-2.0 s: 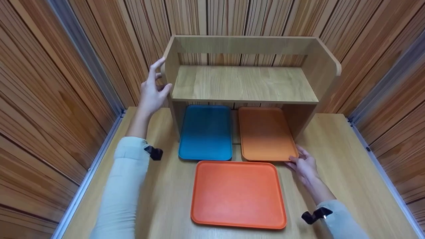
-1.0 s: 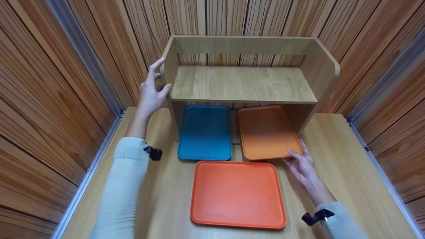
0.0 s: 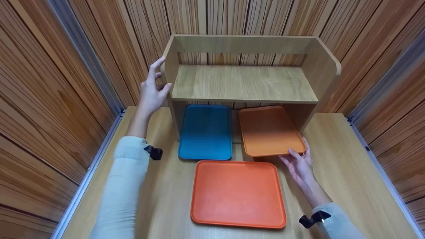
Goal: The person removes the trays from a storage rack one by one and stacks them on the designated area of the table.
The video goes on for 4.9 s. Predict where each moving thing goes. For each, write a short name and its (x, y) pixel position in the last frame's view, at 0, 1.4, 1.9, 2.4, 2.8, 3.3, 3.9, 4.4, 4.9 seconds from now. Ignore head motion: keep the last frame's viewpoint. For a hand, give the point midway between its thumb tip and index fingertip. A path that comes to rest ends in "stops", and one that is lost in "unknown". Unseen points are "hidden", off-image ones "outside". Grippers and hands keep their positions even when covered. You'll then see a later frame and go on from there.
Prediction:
light orange plastic tray: (270, 130) (263, 135) (259, 141) (256, 148) (256, 157) (250, 162) (245, 171) (245, 183) (242, 191)
right hand: (299, 143) (301, 143) (302, 144) (300, 146) (300, 148) (295, 149) (288, 151) (284, 158) (279, 163)

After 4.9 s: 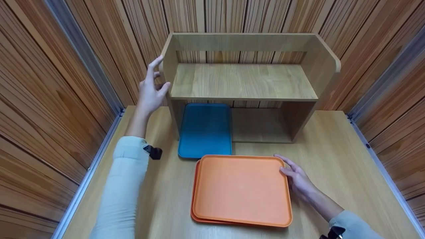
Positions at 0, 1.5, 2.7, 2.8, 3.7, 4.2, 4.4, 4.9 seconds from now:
right hand: (279, 162) (274, 166) (275, 149) (273, 146) (256, 138) (243, 138) (238, 138) (233, 137)

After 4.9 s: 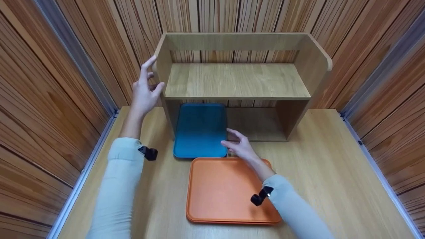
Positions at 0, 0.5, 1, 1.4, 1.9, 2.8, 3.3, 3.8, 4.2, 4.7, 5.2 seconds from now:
blue plastic tray: (201, 129) (201, 129) (201, 129) (201, 129) (201, 129) (207, 128) (209, 129) (210, 127) (211, 128) (213, 127) (218, 129)
right hand: (228, 136) (228, 137) (225, 139) (225, 139) (225, 138) (232, 135) (234, 133) (237, 134) (239, 133) (244, 131) (252, 132)

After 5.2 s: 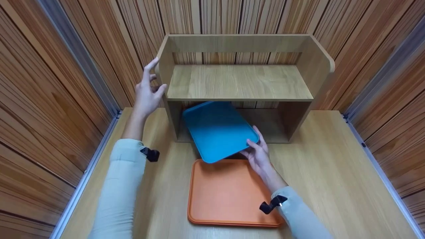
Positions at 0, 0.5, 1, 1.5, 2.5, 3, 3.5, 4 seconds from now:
blue plastic tray: (220, 130) (224, 133) (229, 136) (234, 140) (253, 152) (255, 163) (252, 175) (249, 185)
right hand: (254, 133) (266, 133) (272, 132) (277, 133) (295, 137) (296, 143) (289, 149) (280, 155)

